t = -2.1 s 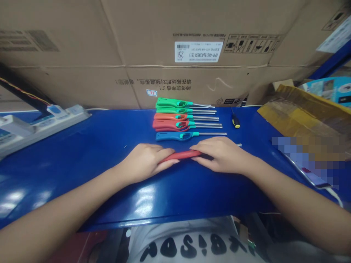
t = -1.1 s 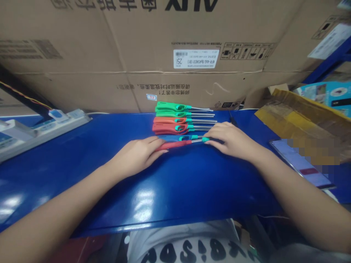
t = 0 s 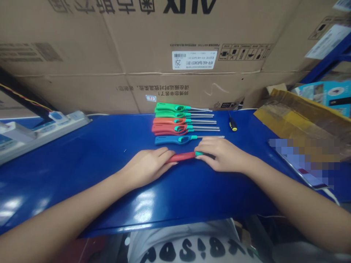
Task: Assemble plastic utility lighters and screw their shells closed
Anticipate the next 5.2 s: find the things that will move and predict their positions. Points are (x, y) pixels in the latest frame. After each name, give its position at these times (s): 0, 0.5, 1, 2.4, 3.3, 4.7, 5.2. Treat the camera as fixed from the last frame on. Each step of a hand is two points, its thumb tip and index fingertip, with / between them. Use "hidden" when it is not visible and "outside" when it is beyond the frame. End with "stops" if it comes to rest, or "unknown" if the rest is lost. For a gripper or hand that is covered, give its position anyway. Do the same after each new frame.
red utility lighter: (184, 156) (188, 159) (191, 160) (195, 160) (194, 159) (188, 161) (193, 160)
black and yellow screwdriver: (233, 124) (233, 124) (242, 109) (191, 135) (192, 136) hidden (180, 137)
small teal lighter collar: (199, 154) (207, 155) (207, 155) hidden hidden hidden hidden
left hand: (176, 164)/(173, 158) (173, 165)/(176, 156) (171, 168)/(177, 159) (183, 172)/(186, 154) (179, 166)/(182, 165) (184, 179)/(183, 180) (183, 174)/(184, 158)
right hand: (198, 156)/(196, 156) (209, 140)/(211, 139) (236, 109)/(231, 107) (210, 110)/(203, 125) (208, 114)/(202, 129) (176, 161)/(160, 135) (184, 141)/(192, 114)

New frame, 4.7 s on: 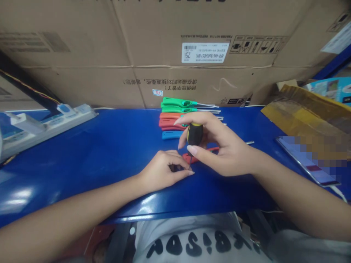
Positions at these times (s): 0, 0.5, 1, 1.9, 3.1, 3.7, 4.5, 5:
black and yellow screwdriver: (195, 137) (213, 125) (207, 128) (202, 133) (203, 135) (197, 133) (201, 134) (198, 131)
left hand: (193, 173)/(192, 173) (192, 168)/(193, 152) (188, 167)/(192, 153) (188, 166)/(189, 158) stops
right hand: (190, 154)/(176, 127) (198, 135)/(209, 106) (193, 140)/(202, 112) (192, 145)/(197, 117) (194, 142)/(190, 122) (197, 136)/(185, 115) (194, 141)/(190, 122) (204, 132)/(188, 112)

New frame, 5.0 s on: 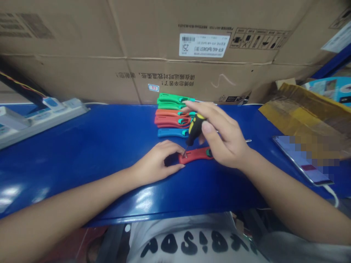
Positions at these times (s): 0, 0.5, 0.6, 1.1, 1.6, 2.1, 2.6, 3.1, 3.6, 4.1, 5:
black and yellow screwdriver: (195, 129) (195, 130) (202, 132) (194, 126) (202, 133) (197, 133) (191, 133) (199, 134) (193, 130) (190, 135) (192, 132)
right hand: (201, 130)/(184, 108) (190, 134)/(185, 114) (190, 137)/(188, 119) (203, 120)/(184, 105) (192, 135)/(186, 125) (196, 131)/(184, 115) (194, 132)/(179, 117) (191, 139)/(182, 125) (198, 130)/(180, 113) (195, 131)/(177, 119) (188, 137)/(178, 122)

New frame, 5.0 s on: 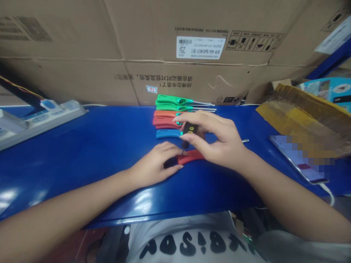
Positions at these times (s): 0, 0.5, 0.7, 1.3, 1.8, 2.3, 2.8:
red utility lighter: (196, 155) (195, 155) (194, 156) (190, 153) (189, 153) (187, 143) (178, 103)
black and yellow screwdriver: (189, 133) (197, 134) (187, 136) (232, 102) (232, 114) (233, 120) hidden
small teal lighter collar: hidden hidden hidden (216, 151) (215, 150) (216, 142) (194, 102)
left hand: (182, 166)/(187, 157) (182, 166)/(188, 156) (182, 166)/(187, 158) (172, 161)/(181, 147) (178, 159)/(183, 152) (173, 147)/(182, 137) (166, 104)/(170, 100)
right hand: (184, 138)/(175, 123) (184, 139)/(179, 127) (186, 137)/(170, 125) (216, 101)/(211, 102) (240, 128)/(227, 131) (239, 128)/(230, 131) (223, 117)/(214, 113)

